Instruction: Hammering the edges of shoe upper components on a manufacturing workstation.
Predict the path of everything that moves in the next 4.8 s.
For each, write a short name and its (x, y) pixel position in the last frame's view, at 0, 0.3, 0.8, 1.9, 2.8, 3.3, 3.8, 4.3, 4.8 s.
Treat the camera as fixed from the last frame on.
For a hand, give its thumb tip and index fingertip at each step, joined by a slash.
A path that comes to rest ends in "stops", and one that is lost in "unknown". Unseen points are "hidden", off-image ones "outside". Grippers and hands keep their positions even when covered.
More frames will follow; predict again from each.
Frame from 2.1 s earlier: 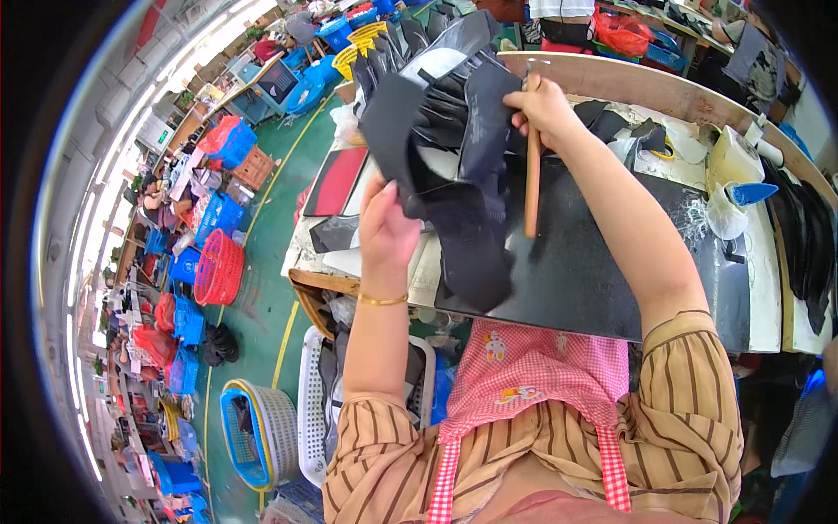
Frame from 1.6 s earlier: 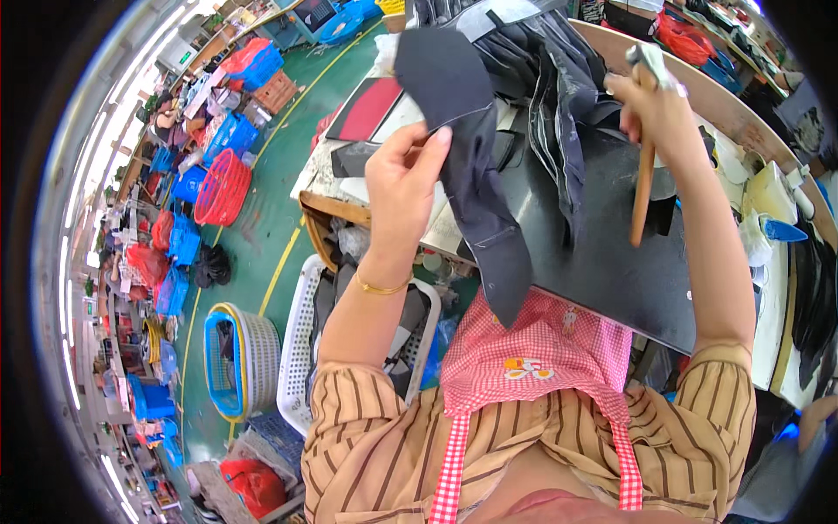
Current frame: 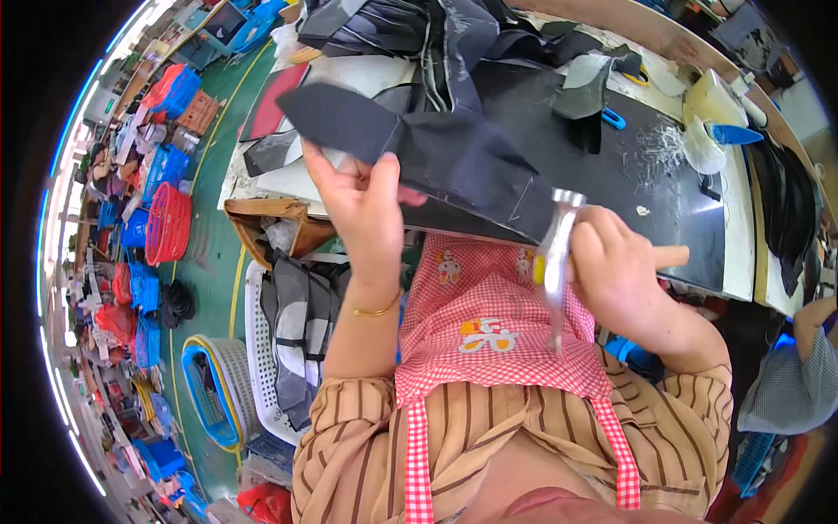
hammer with wooden handle: (576, 259) (615, 280) (709, 267) (729, 289) (645, 247) (656, 261) (657, 244) (650, 227) (620, 242)
black shoe upper piece with gray patch: (426, 155) (474, 138) (578, 191) (611, 220) (546, 244) (539, 254) (538, 256) (532, 260) (515, 253)
stack of black shoe upper pieces: (453, 52) (431, 81) (405, 120) (393, 75) (374, 81) stops
left hand: (392, 153)/(328, 126) (495, 267)/(507, 200) (468, 221)/(494, 140) outside (571, 223)/(585, 203) (590, 225)/(599, 214) (583, 231)/(598, 219) (569, 231)/(581, 219) (559, 241)/(570, 229)
right hand: (564, 265)/(578, 243) (611, 272)/(622, 258) (689, 262)/(694, 249) (709, 309)/(713, 280) (616, 255)/(622, 223) (631, 267)/(633, 247) (630, 244)/(630, 233) (621, 232)/(628, 227) (600, 242)/(609, 237)

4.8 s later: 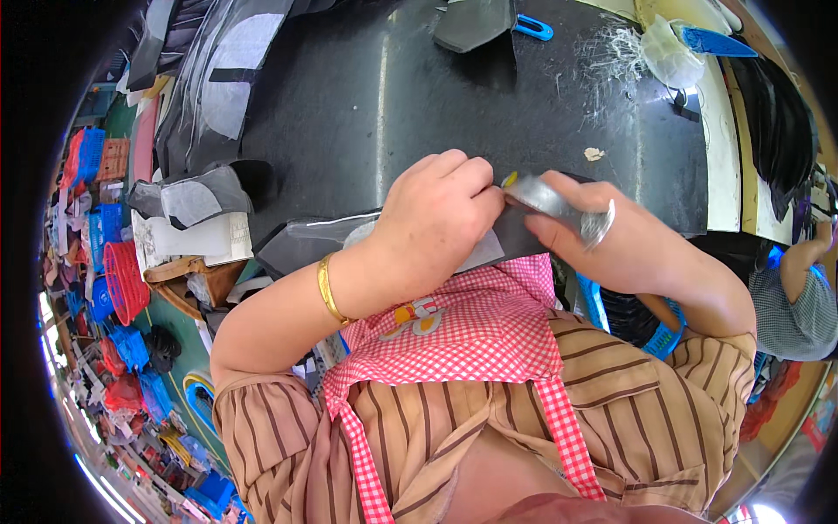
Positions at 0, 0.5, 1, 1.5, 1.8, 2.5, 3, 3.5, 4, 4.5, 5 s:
hammer with wooden handle: (566, 214) (557, 218) (555, 200) (515, 223) (489, 223) (457, 199) (405, 227) (389, 160) (359, 188) (334, 181) (317, 163)
black shoe upper piece with gray patch: (426, 249) (420, 256) (424, 250) (413, 255) (412, 254) (409, 253) (394, 263) (406, 238) (377, 244) (383, 243) (390, 235)
left hand: (483, 216)/(493, 200) (451, 217)/(455, 197) (424, 235)/(436, 216) (406, 235)/(409, 209) (395, 241)/(398, 216) (362, 247)/(356, 227) (344, 246)/(335, 230) (336, 230)/(326, 212) (314, 231)/(301, 213) (312, 233)/(295, 216) (314, 232)/(298, 220)
right hand: (535, 221)/(549, 204) (518, 233)/(537, 214) (507, 218)/(521, 195) (475, 242)/(488, 217) (460, 241)/(451, 218) (429, 228)/(420, 205) (377, 257)/(384, 230) (351, 200)/(360, 184) (333, 234)/(342, 211) (310, 228)/(322, 207) (296, 211)/(311, 195)

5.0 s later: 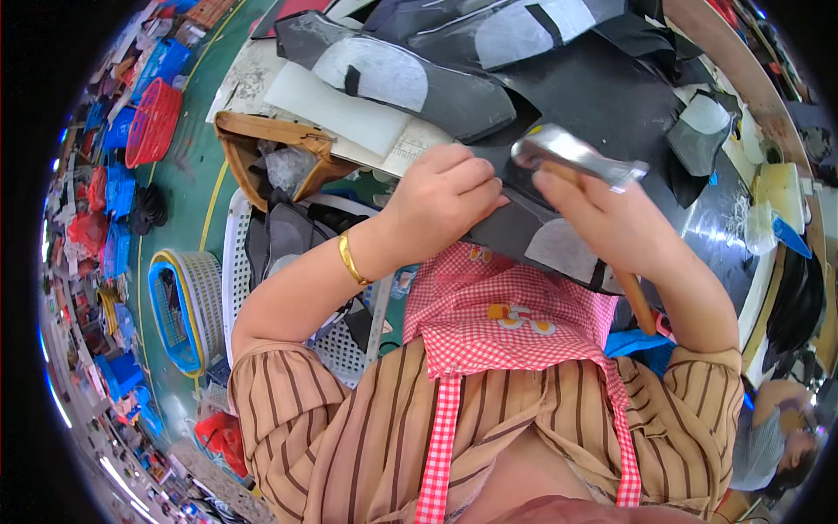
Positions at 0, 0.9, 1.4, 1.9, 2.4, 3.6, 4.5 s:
hammer with wooden handle: (583, 168) (699, 243) (714, 269) (717, 270) (684, 289) (700, 318) (692, 308)
black shoe upper piece with gray patch: (576, 255) (301, 271) hidden hidden hidden hidden hidden
black shoe upper piece with gray patch: (702, 128) (702, 128) (702, 128) (714, 15) (604, 275) (604, 292) (597, 295)
left hand: (491, 205)/(496, 187) (235, 318)/(233, 312) (637, 136)/(659, 138) unknown
right hand: (539, 188)/(540, 181) (710, 175)/(696, 166) (742, 218)/(735, 223) (745, 221)/(737, 225) (667, 296)/(676, 269) (678, 314)/(687, 313) (675, 309)/(677, 308)

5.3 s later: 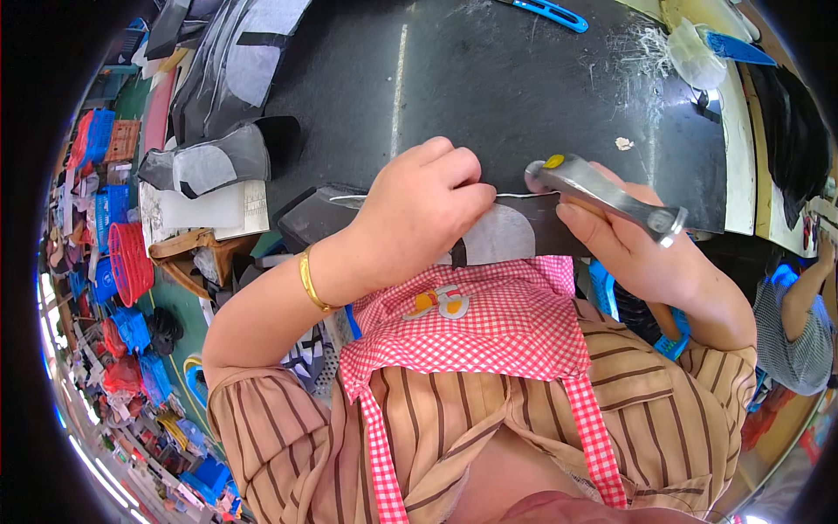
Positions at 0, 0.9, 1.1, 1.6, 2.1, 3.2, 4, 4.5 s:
hammer with wooden handle: (608, 200) (543, 192) (513, 201) (496, 187) (448, 161) (383, 178) (401, 113) (579, 120)
black shoe upper piece with gray patch: (465, 236) (451, 234) (444, 238) (444, 238) (431, 236) (404, 243) (404, 240) (284, 343)
left hand: (476, 212)/(486, 196) (424, 217)/(428, 197) (412, 214)/(422, 193) (399, 219)/(393, 196) (365, 223)/(360, 200) (333, 214)/(314, 190) (338, 217)/(323, 194) (247, 394)/(236, 392)
right hand: (558, 217)/(564, 206) (497, 221)/(510, 202) (471, 225)/(482, 207) (442, 211)/(456, 191) (414, 208)/(413, 192) (355, 218)/(379, 191) (362, 158)/(386, 145) (521, 19)/(507, 34)

